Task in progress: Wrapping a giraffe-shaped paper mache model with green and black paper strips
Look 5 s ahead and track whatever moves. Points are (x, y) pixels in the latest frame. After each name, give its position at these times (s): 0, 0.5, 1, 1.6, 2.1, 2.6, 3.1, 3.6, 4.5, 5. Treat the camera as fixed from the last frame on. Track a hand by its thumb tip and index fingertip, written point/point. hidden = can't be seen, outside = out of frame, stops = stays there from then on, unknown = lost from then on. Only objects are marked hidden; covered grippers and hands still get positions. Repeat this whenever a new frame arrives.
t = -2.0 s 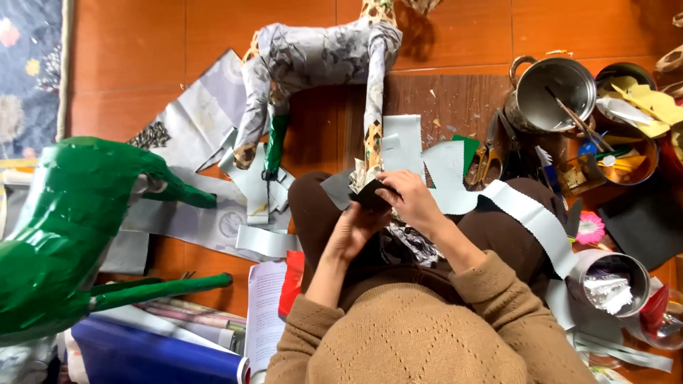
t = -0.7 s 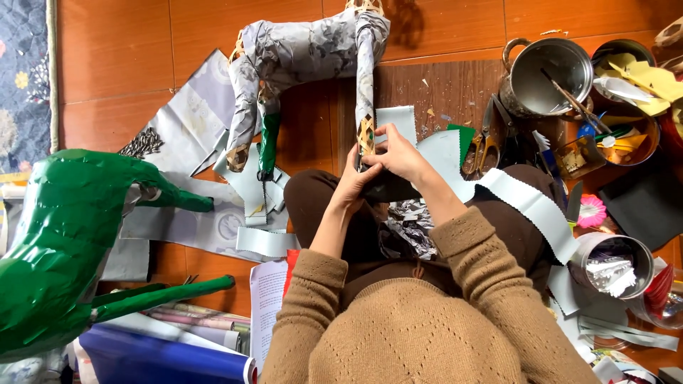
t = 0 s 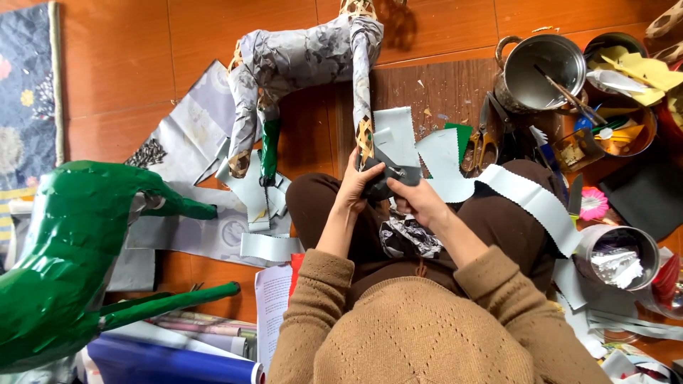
giraffe-shaped paper mache model: (309, 58) (313, 58) (316, 59) (316, 59) (319, 58) (310, 59) (307, 60) (311, 62) (330, 45) (332, 39)
small black paper piece: (388, 177) (379, 174) (373, 184) (367, 187) (364, 188) (369, 186) (372, 182) (375, 184) (374, 189) (373, 189)
long green paper strip with pale backing: hidden hidden hidden hidden hidden (504, 189) (462, 145) (465, 134) (586, 43) (581, 170)
left hand: (385, 163)/(361, 143) (383, 163)/(363, 143) (388, 158)/(372, 143) (383, 165)/(374, 163) (378, 167)/(371, 168) (382, 161)/(380, 171) (384, 164)/(384, 159) stops
right hand: (385, 179)/(392, 182) (376, 173)/(383, 166) (372, 167)/(374, 147) (373, 187)/(378, 142) (411, 168)/(412, 152) (455, 175)/(457, 179) (484, 157)/(482, 163) (495, 145)/(490, 123) (613, 43)/(611, 37) (508, 77)/(523, 66)

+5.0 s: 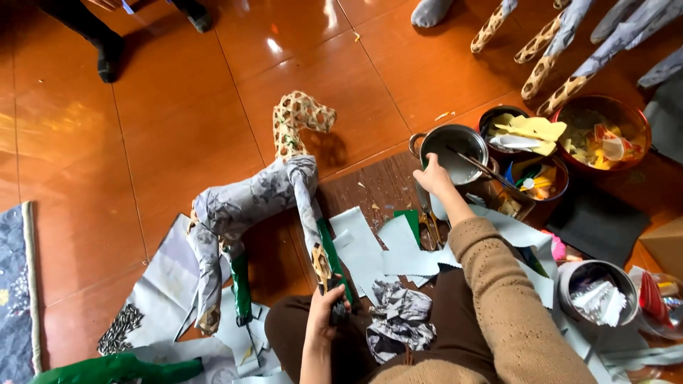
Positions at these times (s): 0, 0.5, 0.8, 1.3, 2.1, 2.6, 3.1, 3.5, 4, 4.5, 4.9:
giraffe-shaped paper mache model: (259, 195) (255, 207) (251, 208) (249, 213) (256, 211) (256, 211) (256, 211) (256, 211) stops
small black paper piece: (337, 307) (343, 302) (344, 300) (342, 310) (352, 313) (352, 313) (352, 313) hidden hidden hidden hidden
long green paper strip with pale backing: (512, 233) (499, 242) (428, 271) (397, 286) (403, 276) (393, 258) (393, 256) (394, 255) (406, 266) (410, 275) (408, 282)
left hand: (344, 287)/(339, 279) (345, 281)/(341, 275) (338, 273)/(340, 271) (327, 282)/(331, 280) (329, 297)/(328, 300) (330, 297)/(328, 297) (332, 301)/(320, 294) (350, 296)/(330, 286) (359, 292)/(342, 281) (339, 297)/(339, 286) (330, 305)/(328, 287)
right hand: (420, 172)/(430, 159) (409, 188)/(404, 177) (349, 276)/(336, 261) (332, 309)/(316, 300) (364, 292)/(368, 306) (370, 284)/(379, 282) (375, 283)/(382, 282) (376, 279)/(383, 278) (367, 289)/(364, 292) (334, 268)/(342, 278) (333, 299)/(339, 295)

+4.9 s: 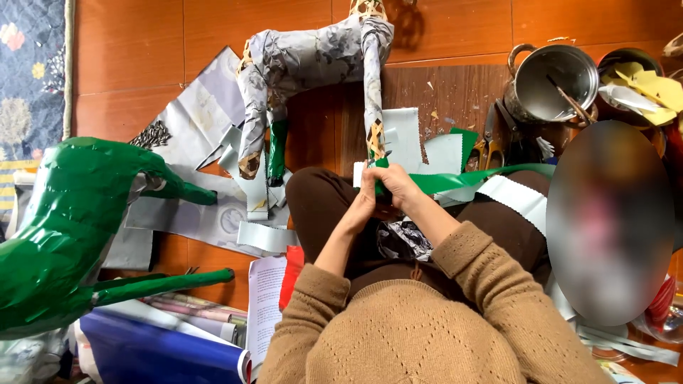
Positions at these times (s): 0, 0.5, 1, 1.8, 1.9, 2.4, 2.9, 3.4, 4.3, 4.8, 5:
long green paper strip with pale backing: (448, 183) (321, 152) (431, 144) (419, 147) (412, 146) (381, 170) (418, 163) (315, 116) (415, 127) (331, 118) (348, 48)
left hand: (368, 171)/(366, 159) (304, 129)/(258, 115) (415, 151)/(399, 122) (387, 173)/(371, 151) (393, 178)/(374, 150) (280, 166)/(251, 146) (297, 173)/(279, 161) (345, 115)/(334, 127) (380, 154)/(358, 137) (338, 104)/(304, 75) (381, 76)/(370, 35)
right hand: (362, 176)/(368, 176) (363, 167)/(377, 159) (386, 155)/(397, 172) (354, 158)/(365, 162) (354, 157)/(362, 160) (362, 148)/(371, 147) (361, 151)/(368, 144) (357, 157)/(378, 128) (386, 136)/(378, 146) (355, 120)/(359, 125) (355, 139)/(372, 117)

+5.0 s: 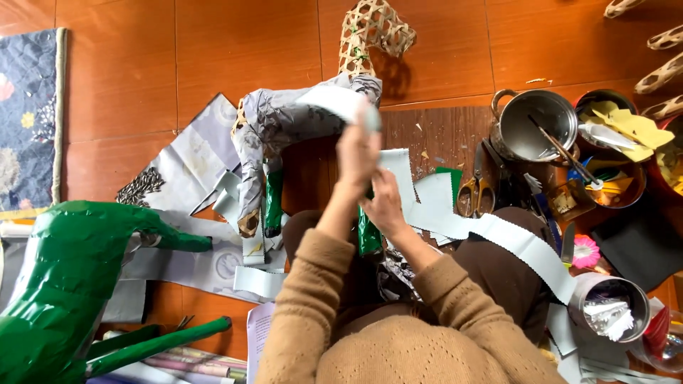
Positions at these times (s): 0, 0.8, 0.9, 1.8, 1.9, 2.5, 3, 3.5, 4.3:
long green paper strip with pale backing: (344, 107) (387, 175) (386, 172) (387, 142) (387, 146) (369, 201) (368, 199) (369, 205) (383, 197)
left hand: (378, 133)/(366, 100) (379, 189)/(357, 169) (381, 193)/(356, 169) (375, 149)/(351, 137) (379, 155)/(355, 145) (379, 176)/(356, 153) (358, 143)/(339, 117) (372, 142)/(369, 125) (379, 141)/(378, 121)
right hand: (353, 188)/(369, 166) (382, 174)/(378, 184) (364, 161)/(363, 174) (374, 151)/(376, 161) (376, 150)/(375, 160) (355, 144)/(359, 156) (373, 134)/(378, 124) (556, 163)/(561, 159) (550, 162)/(552, 153)

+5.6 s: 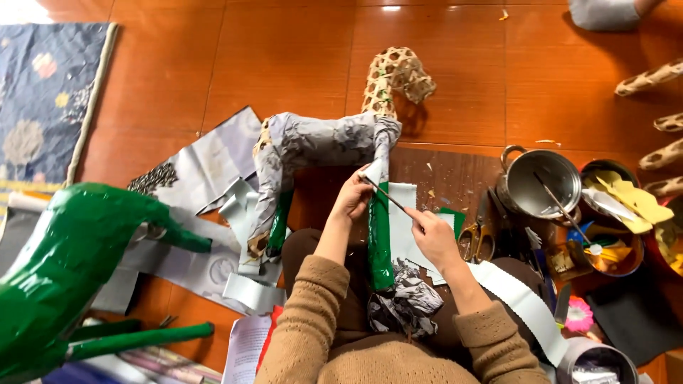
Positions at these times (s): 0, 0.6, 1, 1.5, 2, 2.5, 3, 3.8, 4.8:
giraffe-shaped paper mache model: (331, 141) (326, 141) (323, 138) (325, 137) (327, 139) (329, 138) (329, 145) (333, 141) (372, 97)
long green paper strip with pale backing: (380, 229) (373, 222) (371, 220) (375, 215) (375, 200) (374, 202) (377, 210) (380, 225) (448, 151)
wooden glue brush: (391, 198) (401, 191) (474, 197) (560, 204) stops
left hand: (374, 188)/(370, 163) (368, 188)/(363, 158) (371, 185)/(367, 155) (371, 184)/(372, 154) (394, 204)/(367, 183) (394, 203)/(369, 184) (401, 213)/(373, 183) (388, 241)/(394, 233) (310, 188)/(315, 183)
right hand: (415, 222)/(403, 210) (427, 215)/(414, 200) (480, 203)/(478, 190) (412, 190)/(421, 193) (389, 170)/(389, 178) (380, 173)/(373, 182) (373, 163)/(375, 170) (367, 160)/(374, 163) (487, 194)/(478, 183)

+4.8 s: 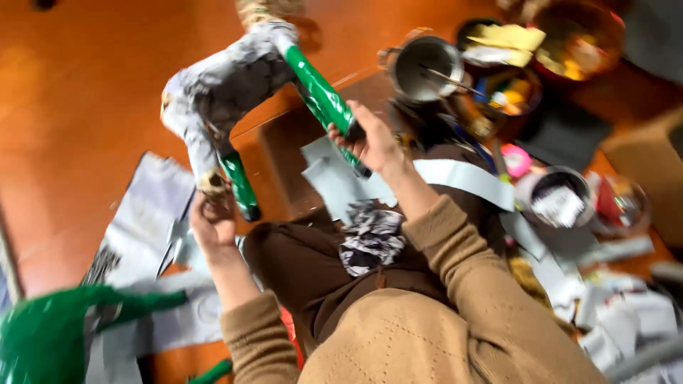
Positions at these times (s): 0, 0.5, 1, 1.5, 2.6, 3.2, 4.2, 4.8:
giraffe-shaped paper mache model: (235, 83) (262, 90) (255, 94) (255, 94) (258, 92) (260, 94) stops
long green paper strip with pale backing: (318, 91) (354, 99) (354, 99) (354, 99) (353, 91) (361, 96) (356, 104) (356, 104)
black paper sheet: hidden (570, 129) (568, 133) (559, 136) (582, 115) (568, 138) (438, 175) (571, 136)
left hand: (205, 193)/(208, 186) (283, 213)/(291, 212) (288, 231)/(291, 220) (285, 231)/(286, 218) (266, 207)/(269, 199) (276, 211)/(278, 200) (421, 196)/(418, 168) (351, 215)/(363, 205)
right hand: (351, 107)/(345, 102) (525, 138)/(523, 147) (539, 155)/(533, 156) (535, 151)/(536, 148) (614, 119)/(634, 111) (596, 124)/(599, 114) (433, 182)/(428, 171) (628, 127)/(627, 114)

